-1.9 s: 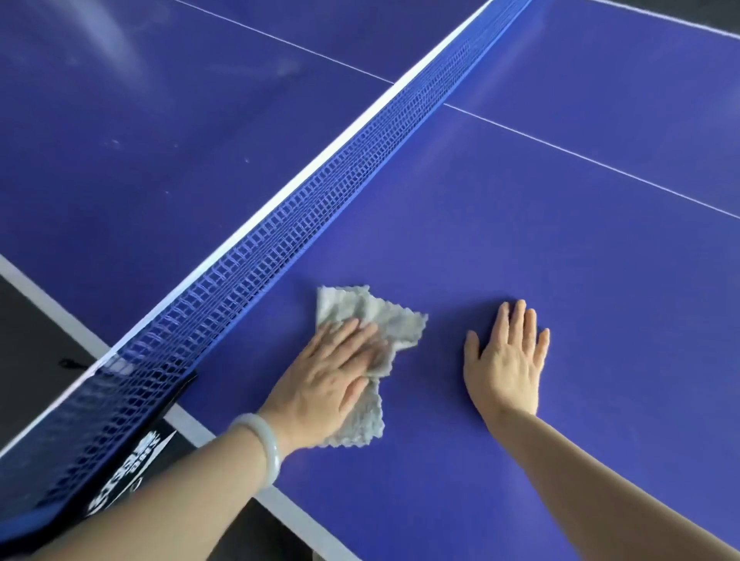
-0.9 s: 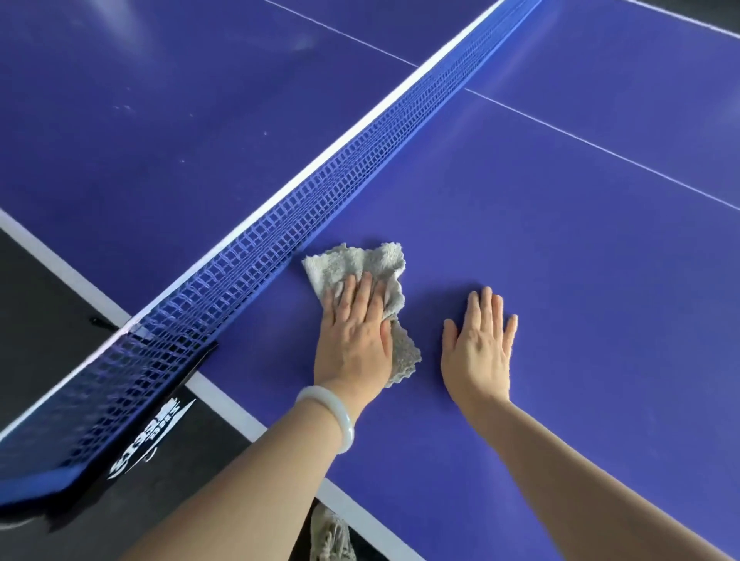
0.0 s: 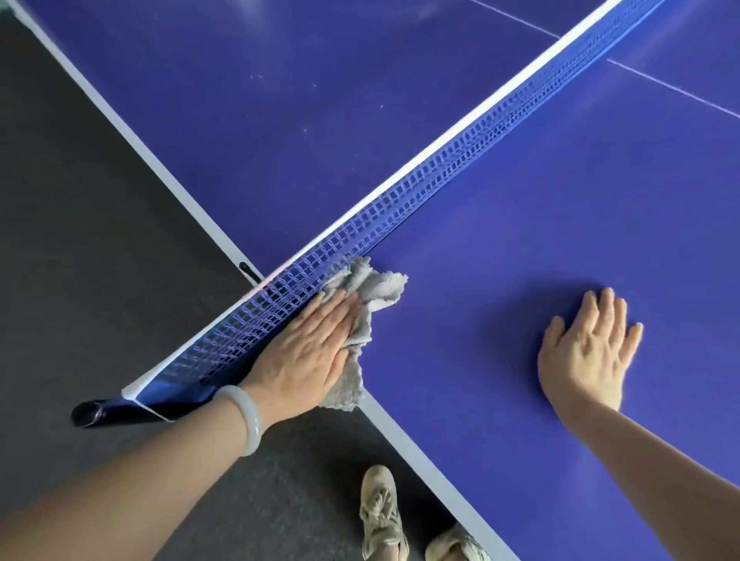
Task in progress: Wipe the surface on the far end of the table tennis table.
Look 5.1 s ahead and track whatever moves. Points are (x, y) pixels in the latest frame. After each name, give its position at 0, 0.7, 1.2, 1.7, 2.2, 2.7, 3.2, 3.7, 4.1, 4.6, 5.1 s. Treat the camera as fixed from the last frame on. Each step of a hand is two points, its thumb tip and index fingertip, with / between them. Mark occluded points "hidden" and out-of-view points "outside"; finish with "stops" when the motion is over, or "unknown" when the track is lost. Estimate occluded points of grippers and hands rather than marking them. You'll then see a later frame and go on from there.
gray cleaning cloth: (350, 327) (542, 430) (574, 448) (502, 356) (467, 308) (546, 207) (577, 194) (576, 155) (604, 106) (595, 138) (629, 169)
left hand: (346, 344)/(350, 300) (565, 477)/(568, 412) (458, 292)/(462, 261) (449, 268)/(439, 250) (441, 251)/(436, 227) (438, 263)/(425, 243) (501, 216)/(500, 190) (527, 167)/(522, 143) (525, 167)/(520, 145) (520, 169)/(516, 148) (517, 172)/(518, 150)
right hand: (564, 324)/(597, 300) (592, 319)/(594, 293) (541, 418)/(560, 376) (457, 337)/(455, 297) (423, 301)/(405, 275) (508, 198)/(509, 166) (545, 177)/(555, 148) (545, 148)/(536, 122) (572, 91)/(577, 70) (581, 119)/(581, 99) (622, 155)/(624, 131)

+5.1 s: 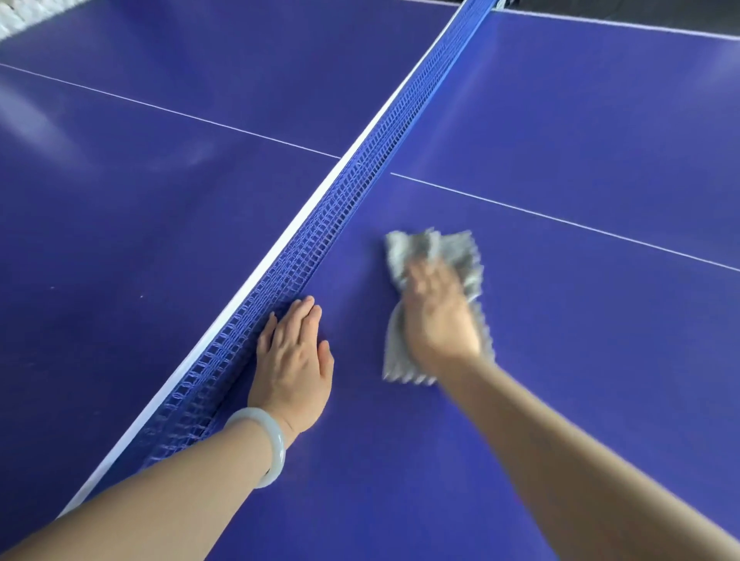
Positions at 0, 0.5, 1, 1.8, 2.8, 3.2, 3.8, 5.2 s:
gray cleaning cloth: (437, 304) (500, 352) (639, 402) (648, 404) (637, 379) outside outside outside
left hand: (319, 344)/(315, 312) (318, 344)/(314, 312) (317, 344)/(312, 313) (535, 404)/(514, 365) (539, 405)/(515, 363) (530, 403)/(515, 360) (521, 399)/(517, 357) outside/(524, 552)
right hand: (423, 294)/(420, 261) (493, 335)/(505, 294) (613, 379)/(629, 344) (615, 384)/(606, 337) (616, 359)/(625, 317) outside (739, 469)/outside outside

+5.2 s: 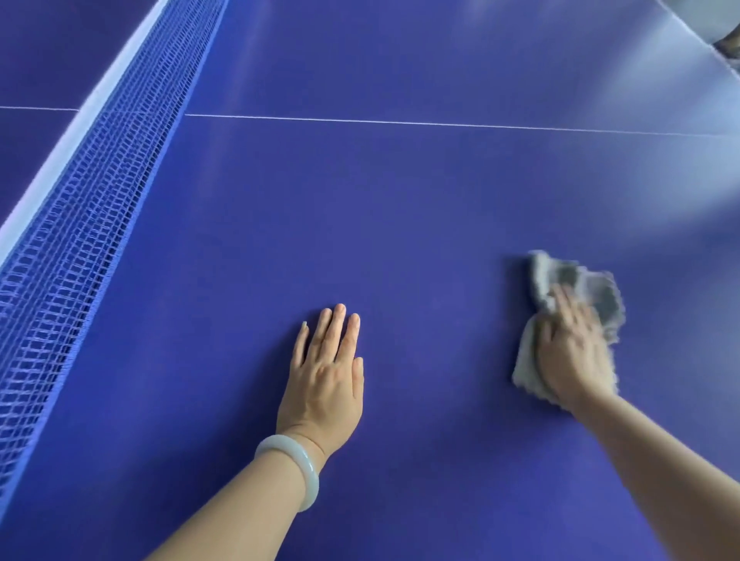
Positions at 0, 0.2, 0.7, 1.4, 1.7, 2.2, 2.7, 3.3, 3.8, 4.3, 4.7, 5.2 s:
gray cleaning cloth: (569, 330) (508, 331) (556, 334) (670, 376) (645, 450) (696, 430) outside outside outside outside outside outside
left hand: (354, 358)/(349, 321) (353, 357)/(349, 317) (352, 357)/(349, 317) (465, 388)/(465, 348) (547, 395)/(535, 352) (545, 395)/(533, 355) (546, 396)/(536, 354) (542, 397)/(529, 359) outside/(729, 354) outside/(727, 358) outside/(715, 365) (583, 278)/(571, 251)
right hand: (549, 316)/(558, 286) (492, 320)/(509, 287) (538, 324)/(552, 293) (645, 363)/(650, 329) (612, 438)/(604, 394) (687, 430)/(677, 390) outside outside outside outside outside outside

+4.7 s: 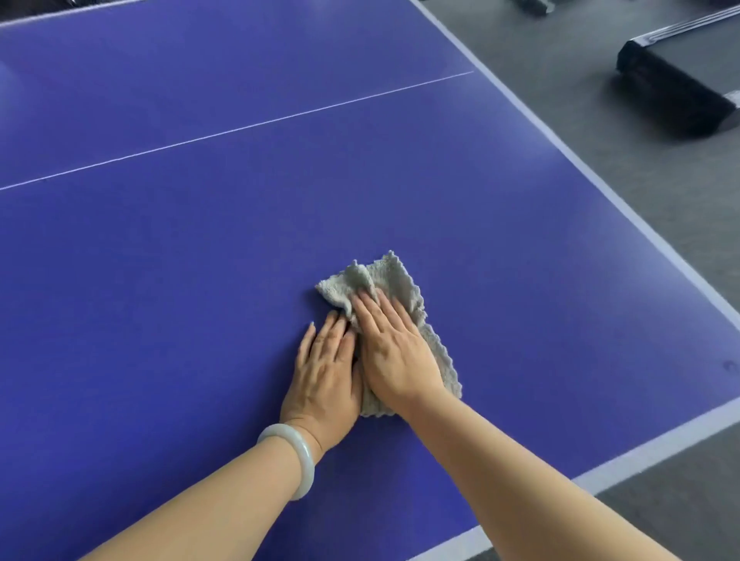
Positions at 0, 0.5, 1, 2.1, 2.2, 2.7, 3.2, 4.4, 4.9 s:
gray cleaning cloth: (391, 331) (414, 276) (367, 214) (217, 163) (292, 141) (325, 214) (418, 201) (511, 146) (539, 189)
left hand: (356, 357)/(352, 327) (221, 284)/(214, 258) (208, 263)/(203, 239) (206, 257)/(204, 242) (204, 257)/(203, 242) (204, 256)/(200, 247) (352, 191)/(344, 166) (350, 195)/(343, 176) (352, 195)/(343, 186)
right hand: (372, 329)/(366, 291) (396, 268)/(412, 236) (345, 208)/(358, 180) (195, 167)/(186, 148) (270, 140)/(274, 122) (305, 221)/(291, 198) (402, 212)/(385, 188) (489, 140)/(508, 124) (515, 180)/(536, 158)

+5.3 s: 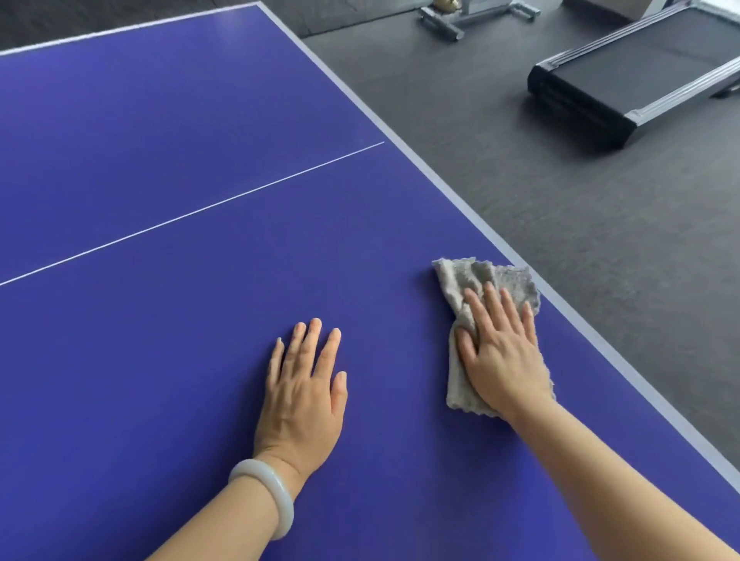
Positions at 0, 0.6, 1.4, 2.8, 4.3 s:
gray cleaning cloth: (494, 332) (441, 333) (398, 359) (344, 421) outside
left hand: (338, 372)/(329, 335) (333, 374)/(330, 342) (258, 360)/(260, 330) (133, 482)/(125, 438) outside
right hand: (466, 325)/(475, 288) (409, 324)/(430, 284) (373, 364)/(360, 319) (313, 418)/(335, 365) outside/(275, 536)

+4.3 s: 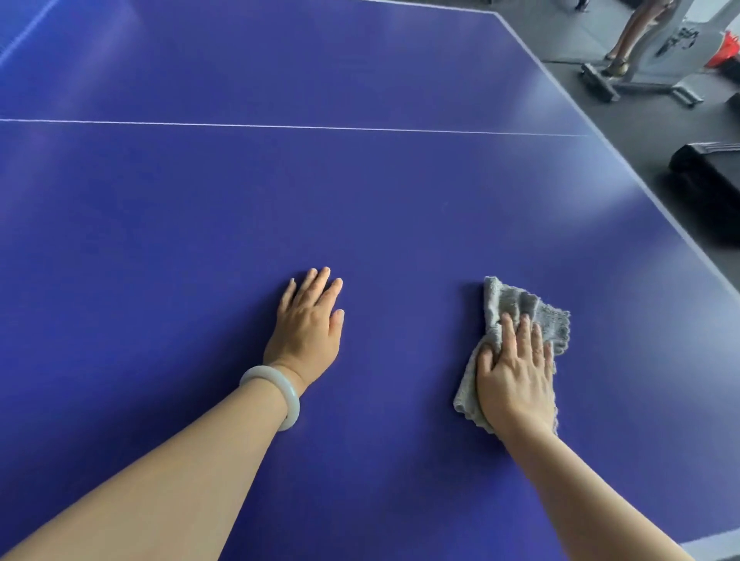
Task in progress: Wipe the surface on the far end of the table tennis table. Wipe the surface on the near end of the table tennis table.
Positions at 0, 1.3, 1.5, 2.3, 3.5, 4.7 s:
gray cleaning cloth: (515, 353) outside outside hidden hidden outside
left hand: (335, 308)/(337, 280) outside outside unknown
right hand: (494, 346)/(515, 313) outside outside unknown

